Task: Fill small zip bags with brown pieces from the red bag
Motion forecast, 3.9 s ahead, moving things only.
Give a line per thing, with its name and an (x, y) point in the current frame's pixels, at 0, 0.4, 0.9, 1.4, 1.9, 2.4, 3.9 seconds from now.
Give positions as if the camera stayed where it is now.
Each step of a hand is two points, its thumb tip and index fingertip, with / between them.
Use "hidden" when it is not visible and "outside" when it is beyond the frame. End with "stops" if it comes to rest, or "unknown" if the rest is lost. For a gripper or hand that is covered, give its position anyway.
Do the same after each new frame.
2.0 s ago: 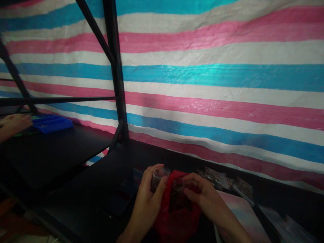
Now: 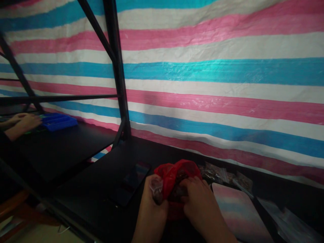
small clear zip bag: (157, 190) (150, 184) (162, 189) (157, 186) (161, 182) (155, 180) (180, 182)
small clear plastic scoop cup: (180, 192) (171, 185) (170, 183) (178, 172) (176, 183) (174, 178) hidden
left hand: (167, 200)/(162, 180) (164, 186)/(154, 172) (168, 185)/(166, 175) (164, 181)/(163, 178) (167, 187)/(166, 176) (163, 180)/(161, 174) (185, 189)/(174, 162)
right hand: (188, 199)/(179, 189) (178, 191)/(169, 181) (177, 186)/(162, 179) (183, 177)/(172, 171) (183, 185)/(174, 181) (178, 181)/(173, 175) (192, 177)/(188, 179)

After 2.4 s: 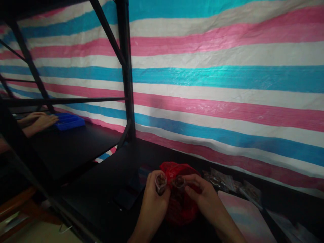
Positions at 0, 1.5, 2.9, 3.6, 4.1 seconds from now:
small clear zip bag: (160, 184) (187, 188) (244, 217) (244, 217) (241, 213)
small clear plastic scoop cup: (179, 183) hidden (190, 188) (190, 188) hidden
left hand: (168, 184)/(167, 179) (191, 196)/(180, 167) (200, 215)/(209, 205) (194, 209)/(202, 200) (175, 179)/(183, 172)
right hand: (183, 186)/(179, 180) (199, 184)/(195, 186) (275, 194)/(265, 194) (267, 208)/(261, 214) (259, 210)/(258, 217)

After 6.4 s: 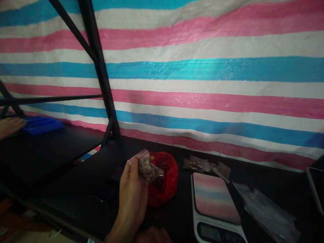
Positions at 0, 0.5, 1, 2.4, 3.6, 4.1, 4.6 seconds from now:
small clear zip bag: (148, 168) (149, 168) (165, 181) (178, 173) (210, 168) stops
small clear zip bag: hidden hidden hidden hidden (249, 197) (251, 205) hidden
left hand: (138, 156)/(143, 152) (139, 158)/(144, 150) (163, 170)/(165, 171) (164, 178)/(168, 169) unknown

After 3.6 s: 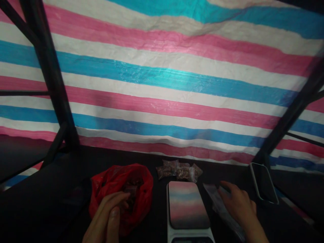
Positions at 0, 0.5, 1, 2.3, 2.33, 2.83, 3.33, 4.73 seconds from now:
small clear zip bag: (215, 198) (217, 204) hidden (113, 206) (115, 207) (100, 202) (108, 206) (108, 198)
red plastic bag of brown pieces: (123, 196) (123, 196) (123, 196) (119, 199) (121, 199) (121, 200) (125, 203) (123, 207)
right hand: (215, 186)/(214, 183) (223, 198)/(223, 198) unknown

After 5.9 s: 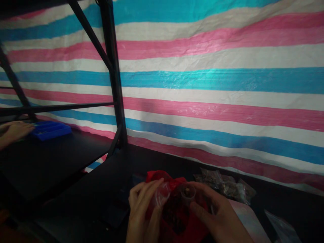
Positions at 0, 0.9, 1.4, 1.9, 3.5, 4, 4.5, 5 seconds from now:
small clear zip bag: (161, 198) (171, 202) (173, 204) (178, 209) (156, 221) (152, 221) (153, 211) (154, 213)
small clear plastic scoop cup: (188, 194) (180, 198) (178, 196) (183, 204) hidden hidden (175, 200) (168, 202)
red plastic bag of brown pieces: (173, 206) (173, 206) (173, 206) (173, 206) (168, 203) (170, 205) (165, 208) (165, 208)
left hand: (159, 196)/(161, 182) (174, 206)/(170, 181) (172, 206)/(171, 182) (181, 209)/(179, 182) (165, 211)/(164, 219) (158, 197)/(151, 200) (155, 198)/(150, 190) (167, 214)/(152, 189)
right hand: (187, 202)/(181, 186) (188, 205)/(170, 200) (188, 206)/(167, 194) (193, 203)/(173, 194) (191, 226)/(174, 215) (180, 221)/(166, 209) (175, 206)/(169, 196) (174, 215)/(164, 198)

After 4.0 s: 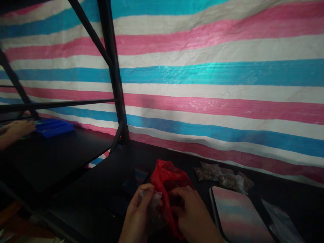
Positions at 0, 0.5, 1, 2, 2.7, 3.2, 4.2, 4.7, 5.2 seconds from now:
small clear zip bag: (154, 208) (155, 199) (156, 201) (167, 196) (168, 200) (163, 193) (153, 200) (154, 192) (163, 191)
small clear plastic scoop cup: hidden (175, 189) (169, 192) (177, 189) (178, 194) (180, 182) (173, 193) (173, 191) (172, 186)
left hand: (160, 187)/(153, 190) (157, 188)/(152, 181) (169, 202)/(154, 180) (166, 197)/(164, 178) (172, 207)/(174, 185) (167, 195)/(164, 180) (153, 179)/(160, 186) (159, 181)/(160, 179) (166, 196)/(165, 177)
right hand: (180, 208)/(167, 198) (175, 195)/(170, 186) (175, 202)/(165, 188) (172, 197)/(169, 184) (178, 203)/(167, 181) (182, 190)/(174, 176) (179, 203)/(168, 191) (173, 197)/(169, 189) (178, 193)/(168, 182)

